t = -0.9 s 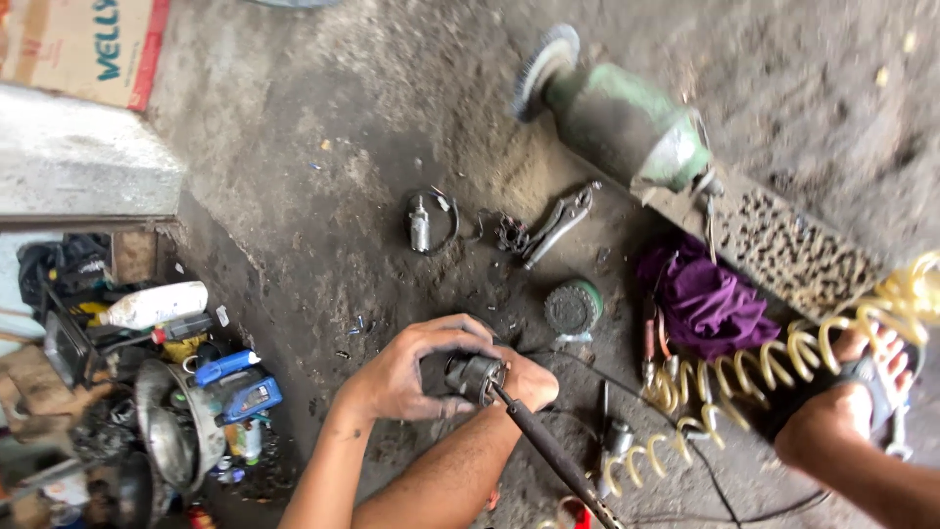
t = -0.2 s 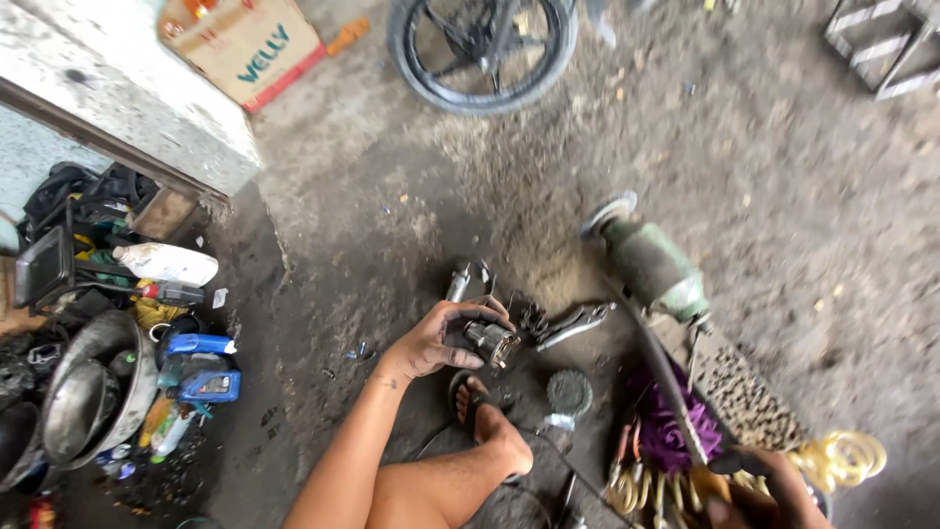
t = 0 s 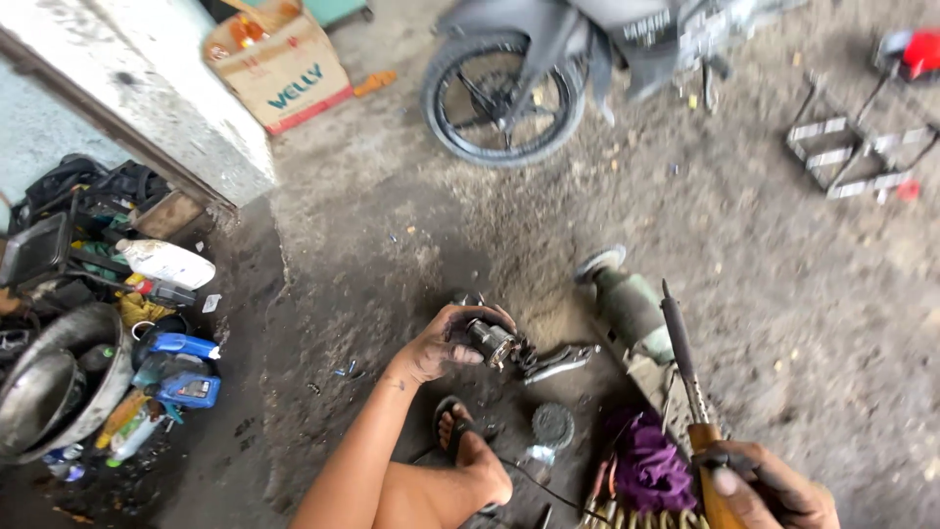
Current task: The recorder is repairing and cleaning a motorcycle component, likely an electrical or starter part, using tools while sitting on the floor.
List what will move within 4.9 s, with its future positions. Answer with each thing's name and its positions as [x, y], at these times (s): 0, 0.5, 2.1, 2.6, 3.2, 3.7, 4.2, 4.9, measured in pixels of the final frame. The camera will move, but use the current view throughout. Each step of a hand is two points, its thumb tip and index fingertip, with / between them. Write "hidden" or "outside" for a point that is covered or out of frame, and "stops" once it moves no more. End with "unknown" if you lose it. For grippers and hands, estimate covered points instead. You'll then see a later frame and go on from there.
cylindrical metal motorcycle part: [491, 341] [476, 313] [505, 310] [527, 312] stops
soldering iron with wooden handle: [696, 407] [657, 340] hidden [693, 451] [679, 445] [678, 437] [670, 435] [665, 374]
left hand: [472, 366]/[506, 329] [459, 331]/[487, 293] [499, 331]/[519, 297] [522, 331]/[536, 297] [530, 331]/[541, 298] stops
right hand: [720, 483]/[710, 456] [660, 387]/[682, 358] unknown

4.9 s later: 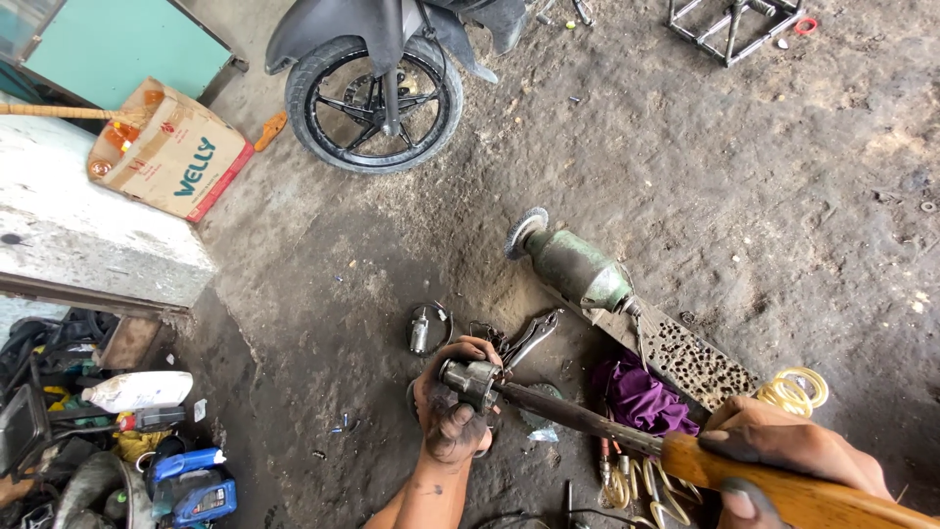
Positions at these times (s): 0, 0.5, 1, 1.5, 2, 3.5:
cylindrical metal motorcycle part: [472, 382] [456, 389] stops
soldering iron with wooden handle: [654, 445] [633, 429] [622, 441] [622, 435] [622, 430] [655, 419]
left hand: [469, 413]/[478, 357] [459, 418]/[465, 365] [452, 429]/[459, 374] [456, 426]/[460, 372] stops
right hand: [719, 485]/[731, 445] [691, 470]/[695, 427] [689, 479]/[681, 441] [677, 478]/[683, 434] [674, 454]/[682, 419] [737, 419]/[724, 397]

